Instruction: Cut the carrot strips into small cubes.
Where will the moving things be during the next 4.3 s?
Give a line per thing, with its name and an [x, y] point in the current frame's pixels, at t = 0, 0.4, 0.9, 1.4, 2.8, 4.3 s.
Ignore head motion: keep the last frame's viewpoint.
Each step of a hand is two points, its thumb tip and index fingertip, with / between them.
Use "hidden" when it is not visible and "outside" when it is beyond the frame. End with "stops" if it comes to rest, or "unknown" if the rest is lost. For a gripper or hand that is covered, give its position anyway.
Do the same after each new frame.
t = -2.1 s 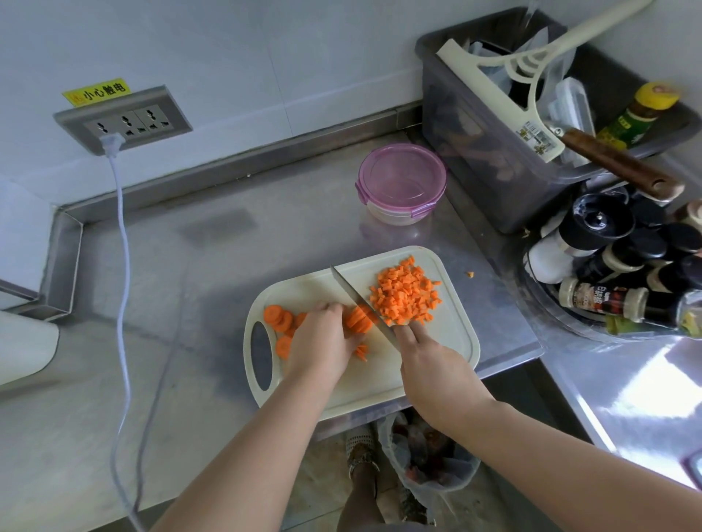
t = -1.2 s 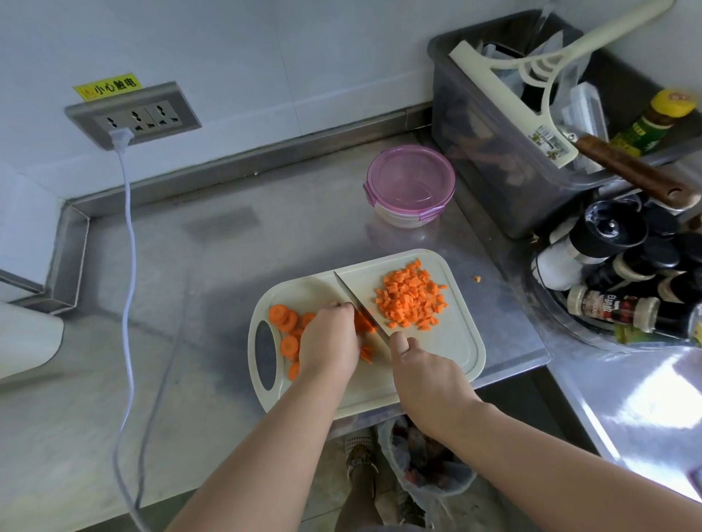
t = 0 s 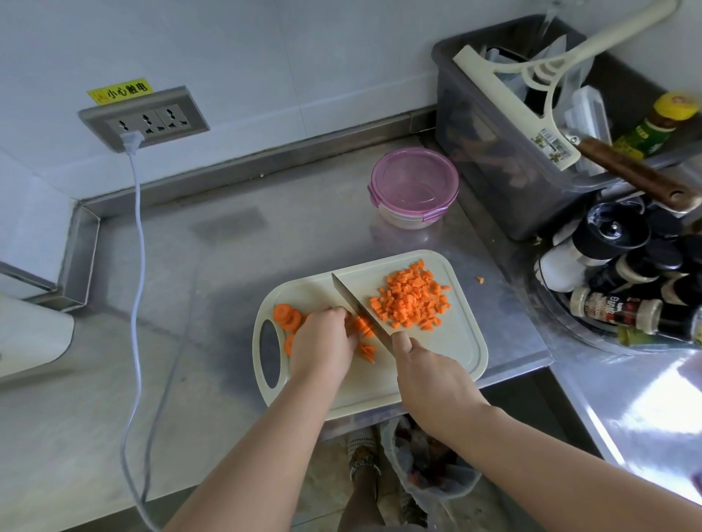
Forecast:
kitchen cleaver with black handle: [366, 314] [363, 316] [371, 319] [410, 291] [389, 322] [389, 323]
bunch of carrot strips: [361, 326] [360, 327] [359, 322] [381, 311] hidden hidden
small bunch of carrot strips: [367, 352] [367, 352] [367, 352] [367, 352] [368, 342] [374, 339]
left hand: [355, 322]/[347, 319] [350, 320]/[345, 325] [356, 322]/[351, 319] [370, 315]/[365, 302] [370, 341]/[362, 332] [376, 338]/[370, 331]
right hand: [417, 369]/[401, 337] [415, 374]/[396, 336] [420, 368]/[398, 333] [452, 331]/[438, 322] [431, 359]/[419, 349] [432, 366]/[421, 365]

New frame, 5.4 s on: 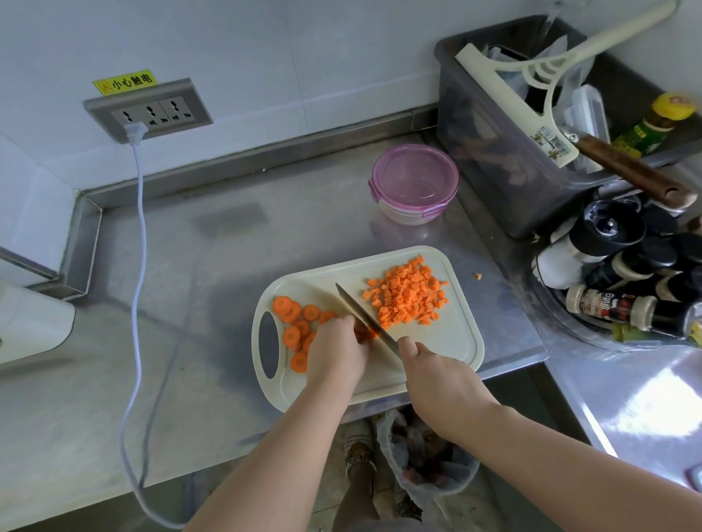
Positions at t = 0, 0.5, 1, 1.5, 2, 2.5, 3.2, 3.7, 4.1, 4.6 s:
kitchen cleaver with black handle: [372, 322] [385, 311] [405, 300] [427, 312] [445, 293] [414, 289] [396, 301] [401, 302] [410, 297] [413, 288]
large round carrot slice: [299, 363] [299, 363] [299, 363] [299, 363] [299, 363] [299, 363] [296, 383] [324, 374] [344, 367] [338, 372]
round carrot slice: [292, 337] [292, 337] [292, 337] [292, 337] [292, 337] [292, 337] [292, 337] [292, 337] [292, 337] [313, 349]
left hand: [365, 332]/[363, 330] [370, 327]/[369, 324] [301, 265]/[319, 252] [378, 281]/[401, 280] [381, 264]/[386, 261] [295, 321]/[314, 312] [329, 359]/[332, 344] [348, 360]/[343, 333] [354, 350]/[361, 335] [328, 342]/[321, 319]
right hand: [422, 377]/[400, 345] [426, 349]/[410, 329] [477, 348]/[444, 314] [496, 359]/[462, 322] [486, 319]/[462, 305] [450, 318]/[433, 309] [428, 331]/[413, 325] [433, 328]/[419, 320] [442, 320]/[428, 318] [441, 307]/[427, 297]

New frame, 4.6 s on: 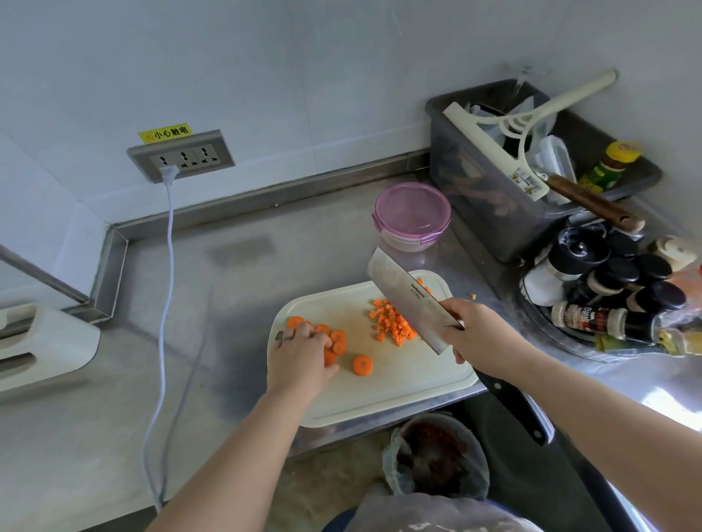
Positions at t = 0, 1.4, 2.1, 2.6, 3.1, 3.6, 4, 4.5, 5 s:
kitchen cleaver with black handle: [416, 304] [420, 313] [389, 333] [385, 330] [379, 330] [370, 327] [370, 327] [372, 320] [389, 385]
large round carrot slice: [362, 365] [362, 365] [364, 354] [370, 341] [371, 342] [372, 341] [371, 339] [370, 338] [375, 343]
round carrot slice: [329, 358] [344, 363] [363, 357] [369, 345] stops
left hand: [339, 358]/[331, 337] [349, 364]/[351, 341] [366, 355]/[357, 338] [372, 344]/[360, 321] [367, 338]/[362, 334] [364, 339]/[363, 335] [364, 340]/[363, 335] [365, 338]/[364, 334] [385, 357]/[387, 344]
right hand: [441, 319]/[428, 312] [447, 332]/[434, 325] [418, 357]/[408, 345] [417, 360]/[404, 342] [411, 371]/[397, 345] [410, 381]/[392, 350] [412, 389]/[394, 355] [415, 370]/[393, 345] [464, 399]/[420, 366]

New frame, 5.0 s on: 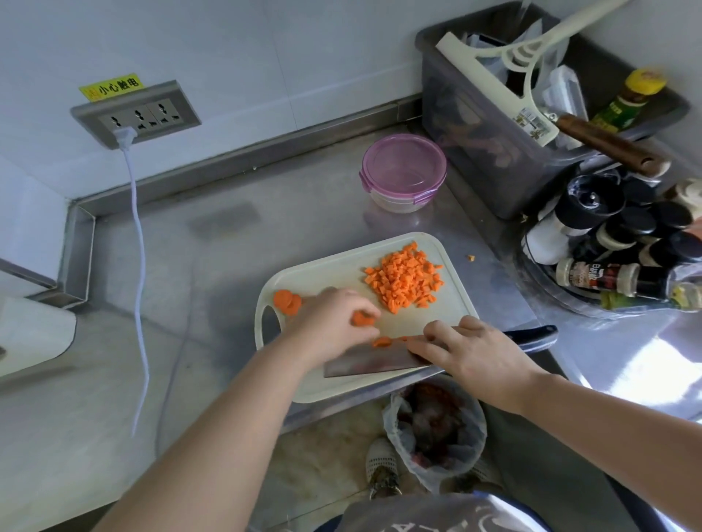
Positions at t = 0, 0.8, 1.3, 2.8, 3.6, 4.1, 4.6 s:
kitchen cleaver with black handle: [384, 356] [416, 353] [420, 295] [407, 308] [407, 308] [407, 312] [400, 320]
large round carrot slice: [363, 320] [370, 316] [363, 311] [386, 321] stops
round carrot slice: [363, 318] [370, 314] [362, 309] [386, 319] [388, 321] stops
left hand: [379, 328]/[380, 314] [374, 317]/[382, 311] [391, 334]/[391, 319] [391, 323]/[385, 321] [396, 324]/[384, 311] [390, 321]/[383, 316] [395, 325]/[380, 316]
right hand: [463, 366]/[417, 336] [505, 364]/[456, 341] [460, 325]/[441, 315] [450, 343]/[430, 327] [448, 339]/[430, 326] [446, 343]/[427, 327] [444, 359]/[424, 334]

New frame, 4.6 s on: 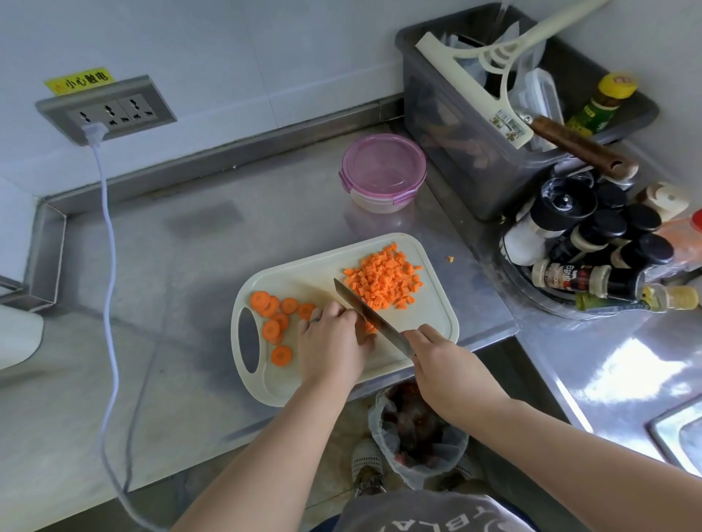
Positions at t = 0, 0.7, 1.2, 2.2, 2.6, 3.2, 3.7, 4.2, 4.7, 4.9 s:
kitchen cleaver with black handle: [378, 321] [373, 321] [371, 320] [420, 260] [397, 284] [404, 300] [385, 275] [358, 310] [349, 308] [351, 305]
left hand: [373, 327]/[359, 318] [366, 323]/[357, 319] [365, 321]/[358, 319] [375, 291]/[385, 262] [348, 226]/[352, 224] [376, 279]/[410, 282] [334, 298]/[324, 282] [342, 316]/[334, 301] [337, 312]/[339, 311] [340, 312]/[339, 309]
right hand: [421, 361]/[402, 336] [430, 370]/[405, 345] [432, 364]/[403, 340] [442, 282]/[446, 298] [455, 299]/[416, 269] [463, 353]/[421, 315] [423, 298]/[400, 276] [392, 342]/[374, 315] [387, 352]/[369, 321] [387, 339]/[372, 319]

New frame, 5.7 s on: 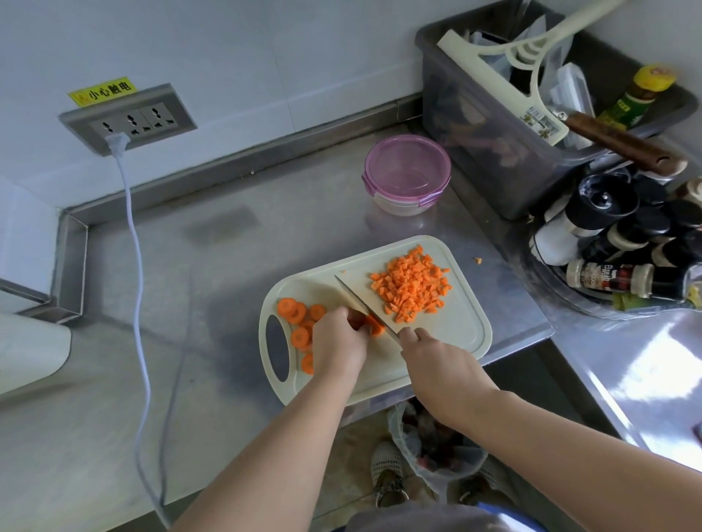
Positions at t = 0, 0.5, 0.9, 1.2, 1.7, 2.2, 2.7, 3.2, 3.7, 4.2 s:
right hand: [426, 365]/[402, 340] [428, 365]/[404, 336] [426, 372]/[403, 347] [422, 369]/[399, 343] [422, 365]/[401, 340] [421, 354]/[400, 327] [416, 362]/[397, 335] [418, 364]/[395, 334] [415, 347]/[402, 330] [413, 366]/[394, 340]

